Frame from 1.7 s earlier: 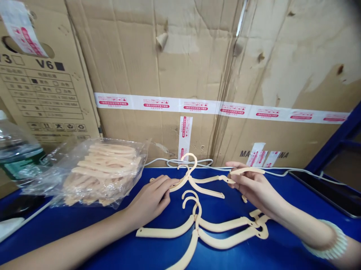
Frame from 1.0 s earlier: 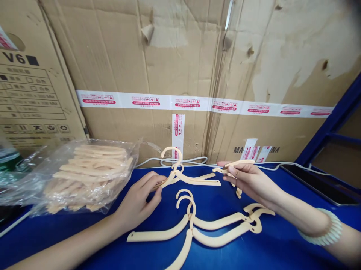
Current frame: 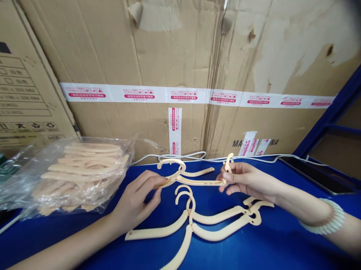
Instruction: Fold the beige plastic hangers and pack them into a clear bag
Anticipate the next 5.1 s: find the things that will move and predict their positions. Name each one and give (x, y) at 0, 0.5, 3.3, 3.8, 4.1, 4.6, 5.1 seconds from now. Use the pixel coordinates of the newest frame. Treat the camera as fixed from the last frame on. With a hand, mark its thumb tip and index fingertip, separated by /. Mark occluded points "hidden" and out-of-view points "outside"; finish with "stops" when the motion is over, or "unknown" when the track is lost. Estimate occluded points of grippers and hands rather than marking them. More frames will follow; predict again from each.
beige plastic folding hanger: (178, 177) (180, 177) (191, 224) (188, 225) (189, 223) (182, 215) (182, 217)
beige plastic folding hanger: (189, 212) (189, 212) (189, 212) (188, 206) (189, 205) (182, 200) (182, 199)
beige plastic folding hanger: (191, 227) (191, 227) (191, 227) (187, 217) (188, 215) (182, 208) (182, 208)
small beige hanger end piece: (228, 166) (234, 163) (248, 205) stops
left hand: (158, 187)/(168, 183) (161, 187)/(171, 183) (169, 267)/(202, 232) (167, 256)/(183, 225) (155, 238)/(170, 225) (151, 226)/(164, 220) (153, 182)/(160, 179)

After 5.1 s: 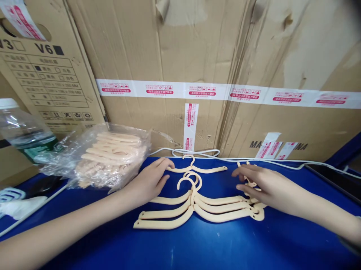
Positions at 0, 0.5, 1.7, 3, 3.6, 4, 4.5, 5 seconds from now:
beige plastic folding hanger: (191, 167) (191, 167) (191, 165) (200, 201) (197, 240) (200, 241) (199, 241) (197, 212)
small beige hanger end piece: hidden hidden (244, 173) (284, 171) (277, 203) (275, 216) (277, 216) (287, 204)
left hand: (167, 172)/(174, 170) (166, 170)/(172, 165) (168, 166)/(172, 168) (152, 220)/(163, 210) (153, 230)/(165, 230) (151, 232)/(164, 229) (153, 236)/(168, 230) (155, 246)/(172, 235)
right hand: (238, 183)/(234, 179) (245, 175)/(235, 173) (243, 174)/(238, 175) (289, 166)/(277, 171) (267, 216)/(259, 204) (271, 235)/(261, 231) (269, 237)/(272, 235) (280, 212)/(269, 210)

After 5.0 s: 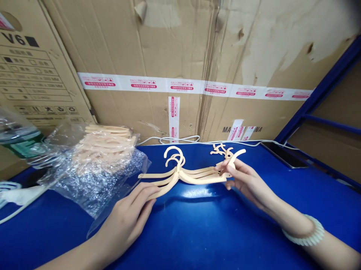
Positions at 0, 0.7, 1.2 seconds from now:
beige plastic folding hanger: (178, 173) (178, 184) (180, 182)
small beige hanger end piece: (232, 161) (227, 178) (228, 180)
left hand: (151, 198)/(162, 191) (144, 201)/(155, 199) (147, 202)/(157, 192)
right hand: (226, 166)/(224, 168) (227, 173)/(230, 175) (225, 182)/(226, 182)

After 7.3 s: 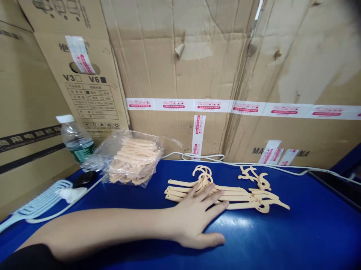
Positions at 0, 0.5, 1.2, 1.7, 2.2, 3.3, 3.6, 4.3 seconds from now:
beige plastic folding hanger: (206, 200) (206, 200) (206, 200) (206, 200) (211, 193) (238, 206) (241, 219) (230, 196)
small beige hanger end piece: hidden hidden (246, 177) (214, 174) (175, 202) (166, 203) (166, 207) (155, 207)
left hand: (227, 246)/(229, 205) (224, 243)/(238, 215) (216, 269)/(222, 251) (218, 243)/(220, 224) (191, 205)/(187, 219) (180, 213)/(176, 217) (182, 218)/(179, 221) (180, 207)/(168, 212)

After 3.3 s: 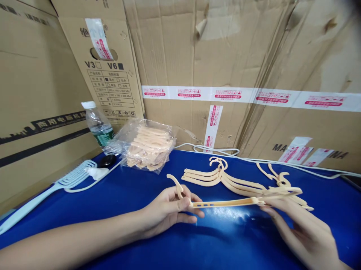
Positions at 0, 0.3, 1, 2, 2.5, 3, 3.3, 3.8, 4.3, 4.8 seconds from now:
beige plastic folding hanger: (258, 201) (261, 214) (248, 191) (228, 208) (226, 194) stops
small beige hanger end piece: hidden hidden hidden (315, 226) (302, 214) (292, 204) stops
small beige hanger end piece: (179, 189) (179, 193) (169, 191) (163, 201) (169, 185) stops
small beige hanger end piece: hidden hidden hidden hidden hidden (278, 176) (278, 175) (227, 235) (206, 216) (205, 217)
left hand: (194, 200)/(189, 203) (196, 204)/(192, 207) (194, 194)/(181, 197) outside/(218, 242) (202, 263)/(220, 232) (198, 256)/(219, 240) (198, 257)/(221, 243) (225, 247)/(225, 218) (219, 243)/(213, 225) (213, 236)/(214, 224)
right hand: (270, 208)/(263, 205) (276, 220)/(262, 213) (265, 211)/(257, 202) (253, 219)/(248, 226) (267, 186)/(260, 183) (283, 180)/(272, 181) (284, 178)/(277, 178) (237, 256)/(219, 244) (242, 244)/(220, 226) (253, 190)/(251, 189)

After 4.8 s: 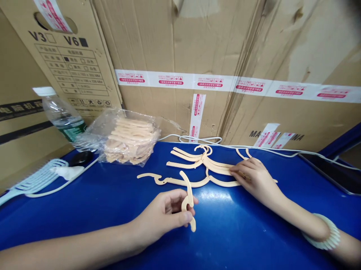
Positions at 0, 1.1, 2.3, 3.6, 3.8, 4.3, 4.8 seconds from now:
beige plastic folding hanger: (204, 162) (233, 160) (233, 184) (208, 175) (206, 187) (211, 182) (213, 182)
small beige hanger end piece: (188, 201) (156, 175) (156, 180) (145, 204) (147, 190) (153, 180) (152, 181)
left hand: (196, 216)/(197, 206) (177, 186)/(171, 178) (176, 189)/(168, 192) (186, 244)/(204, 244) (184, 231)/(194, 224) (181, 226)/(195, 210) (164, 197)/(187, 195)
right hand: (232, 173)/(230, 172) (251, 172)/(248, 166) (252, 178)/(244, 175) (241, 189)/(237, 187) (241, 196)/(241, 199) (249, 188)/(242, 187) (258, 193)/(250, 185)

